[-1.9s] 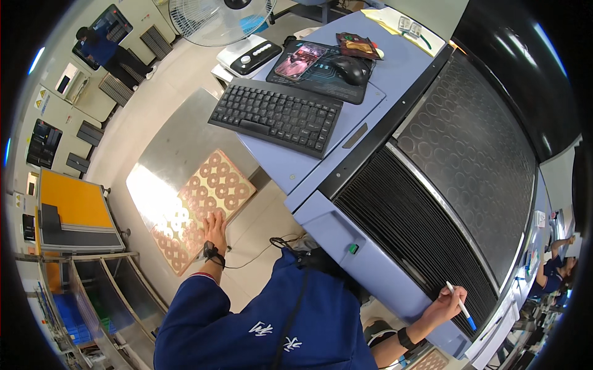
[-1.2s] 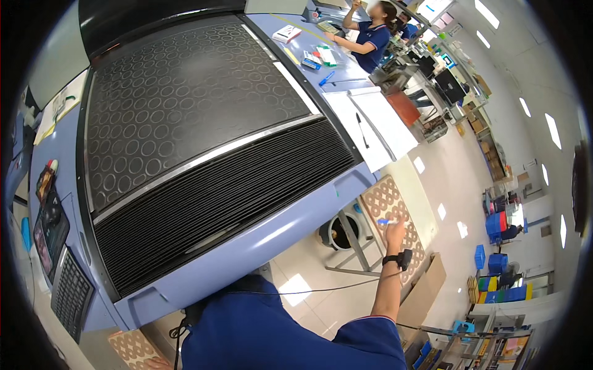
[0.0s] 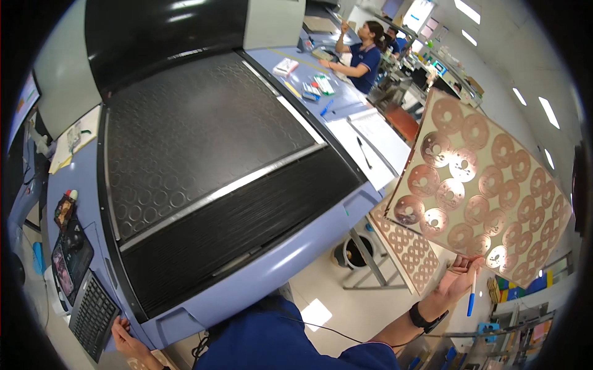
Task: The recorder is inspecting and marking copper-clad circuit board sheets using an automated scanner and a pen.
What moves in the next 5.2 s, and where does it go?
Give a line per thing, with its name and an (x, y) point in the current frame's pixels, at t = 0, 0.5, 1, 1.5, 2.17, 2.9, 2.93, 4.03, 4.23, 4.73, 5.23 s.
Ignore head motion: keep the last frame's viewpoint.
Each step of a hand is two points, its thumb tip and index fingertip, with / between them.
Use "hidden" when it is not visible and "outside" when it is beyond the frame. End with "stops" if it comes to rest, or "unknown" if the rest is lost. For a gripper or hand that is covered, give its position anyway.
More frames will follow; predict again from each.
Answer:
white pen with blue cap: (473, 290) (422, 221) (254, 266) (256, 200) (194, 221) (201, 235) (202, 234) (225, 201) (224, 203) (186, 237) (143, 210)
copper-patterned circuit board sheet: (478, 190) (366, 104) (249, 117) (199, 156) (169, 164) (170, 170) (170, 169) (176, 170) (174, 168) (159, 167) (159, 167)
left hand: (113, 325)/(116, 317) (120, 328)/(122, 321) (110, 309)/(114, 304) (118, 325)/(121, 319) (121, 325)/(123, 320) (127, 307)/(119, 302) (131, 299)/(120, 293) (108, 299)/(94, 297) (107, 338)/(101, 338) (173, 273)/(156, 243) (120, 211)/(126, 182)
right hand: (482, 260)/(476, 253) (418, 179)/(411, 171) (235, 213)/(220, 217) (225, 182)/(216, 176) (183, 214)/(179, 188) (191, 239)/(181, 208) (192, 238)/(182, 208) (218, 199)/(224, 181) (217, 199)/(223, 183) (153, 232)/(141, 224) (109, 205)/(86, 208)

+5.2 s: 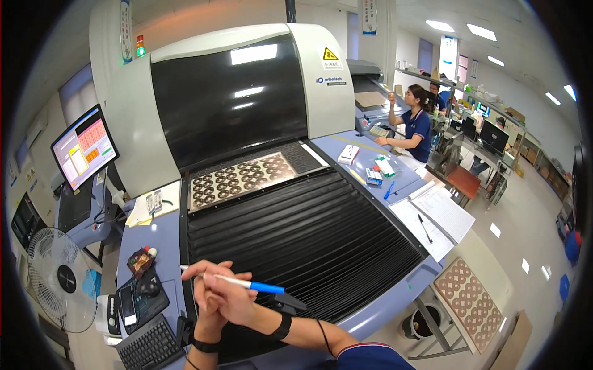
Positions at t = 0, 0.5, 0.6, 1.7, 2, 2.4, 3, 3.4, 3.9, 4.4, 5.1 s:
white pen with blue cap: (236, 282) (232, 305) (232, 310) (213, 329) (222, 317) (204, 344) (218, 350) (151, 344) (177, 345) (181, 335) (249, 308)
left hand: (215, 279)/(219, 258) (202, 319)/(208, 293) (193, 318)/(205, 294) (176, 317)/(217, 290) (159, 313)/(209, 283) (165, 320)/(223, 295) (166, 333)/(213, 310) (111, 310)/(135, 304) (122, 306)/(156, 296) (130, 298)/(168, 290) (234, 288)/(261, 287)
right hand: (207, 274)/(184, 271) (195, 309)/(175, 313) (197, 316)/(175, 316) (180, 318)/(176, 308) (187, 310)/(175, 293) (191, 359)/(170, 337) (181, 353)/(162, 322) (203, 327)/(199, 336) (199, 318)/(179, 302) (227, 295)/(235, 299) (236, 312)/(228, 299)

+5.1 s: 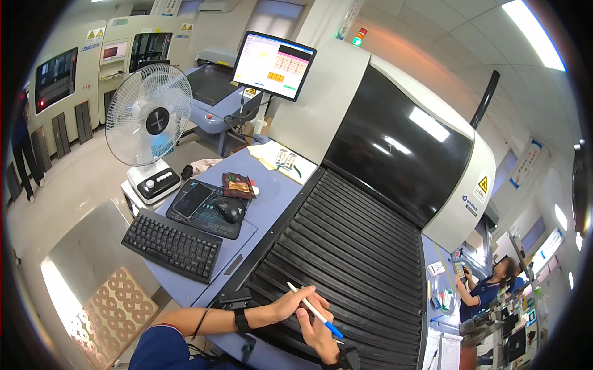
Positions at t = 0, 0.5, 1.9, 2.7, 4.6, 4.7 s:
white pen with blue cap: (315, 311) (320, 314) (327, 295) (340, 298) (356, 321) (357, 320)
copper-patterned circuit board sheet: hidden hidden (340, 279) (354, 279) (336, 273) (336, 274)
left hand: (313, 286)/(326, 303) (297, 305)/(300, 299) (277, 276)/(273, 261) (253, 239)/(273, 238) (262, 284)/(255, 266) (253, 282)/(246, 264)
right hand: (303, 305)/(305, 290) (312, 303)/(317, 287) (318, 293)/(334, 285) (329, 295)/(343, 289) (349, 313)/(352, 307) (351, 313)/(354, 308)

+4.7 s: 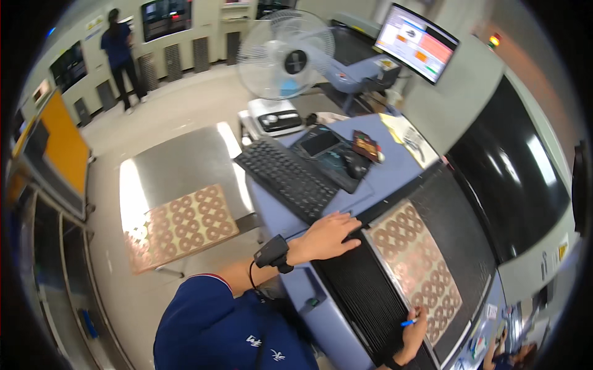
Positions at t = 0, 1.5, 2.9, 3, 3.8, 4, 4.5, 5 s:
white pen with blue cap: (412, 321) (383, 295) (399, 299) (400, 299) (399, 297) (399, 297) (399, 296) (433, 294)
copper-patterned circuit board sheet: (417, 268) (489, 231) hidden hidden hidden hidden hidden hidden
left hand: (353, 241)/(354, 221) (278, 227)/(284, 224) (271, 252)/(276, 245) (250, 261)/(253, 253) (189, 298)/(192, 299) (190, 263)/(194, 263) (235, 241)/(242, 244) (337, 292)/(327, 286)
right hand: (412, 312)/(417, 308) (381, 288)/(388, 280) (398, 290)/(402, 283) (400, 290)/(403, 282) (396, 288)/(398, 281) (397, 288)/(398, 281) (396, 287)/(397, 281) (428, 282)/(431, 276)

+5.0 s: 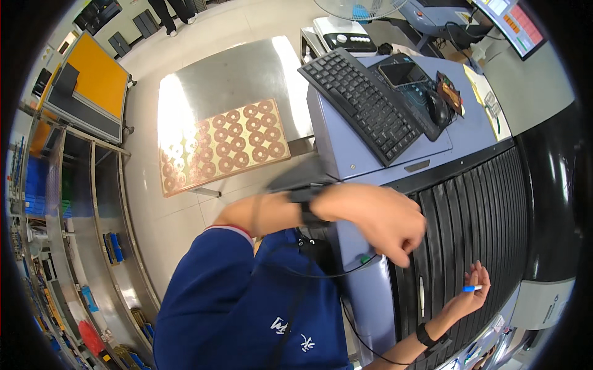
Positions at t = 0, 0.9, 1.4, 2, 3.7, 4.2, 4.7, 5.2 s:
white pen with blue cap: (475, 288) (440, 266) (432, 256) (430, 252) (460, 290) (413, 347) (412, 338) (409, 337)
copper-patterned circuit board sheet: hidden hidden hidden hidden (486, 234) (397, 197) (384, 201) (377, 194)
left hand: (401, 261)/(390, 249) (444, 248)/(447, 245) (433, 240)/(438, 236) (433, 236)/(438, 233) (454, 274)/(466, 223) (329, 189)/(339, 180) (330, 165)/(341, 151) (323, 159)/(333, 142)
right hand: (477, 272)/(480, 266) (441, 253)/(444, 249) (433, 249)/(439, 244) (432, 248)/(437, 241) (461, 273)/(476, 271) (420, 334)/(423, 326) (413, 318)/(414, 317) (411, 317)/(411, 318)

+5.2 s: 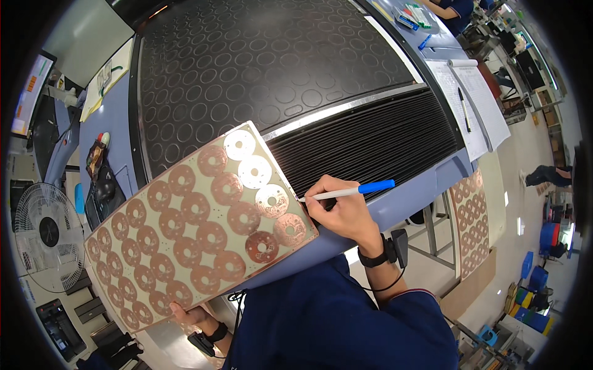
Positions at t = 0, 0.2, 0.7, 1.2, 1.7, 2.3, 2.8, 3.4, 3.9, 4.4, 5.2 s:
white pen with blue cap: (347, 191) (348, 190) (349, 191) (384, 177) (389, 164) (390, 160) (391, 160) (389, 168) (472, 210) (435, 235) (527, 272)
copper-patterned circuit board sheet: (195, 229) (195, 228) (194, 228) (175, 253) (173, 341) (209, 325) (203, 328) (204, 326) (204, 326) hidden hidden
left hand: (171, 305)/(162, 287) (171, 304)/(161, 287) (171, 302)/(163, 285) (173, 330)/(152, 311) (216, 362)/(213, 360) (235, 336)/(240, 331) (219, 312)/(205, 314) (223, 314)/(212, 313) (171, 314)/(163, 315) (140, 298)/(136, 294) (150, 277)/(150, 269)
right hand: (310, 199)/(313, 197) (311, 200)/(314, 199) (314, 205)/(315, 204) (349, 175)/(351, 176) (360, 157)/(358, 161) (361, 151)/(359, 154) (363, 150)/(358, 153) (366, 157)/(363, 157) (476, 207)/(482, 206) (442, 237)/(454, 231) (544, 231)/(548, 221)

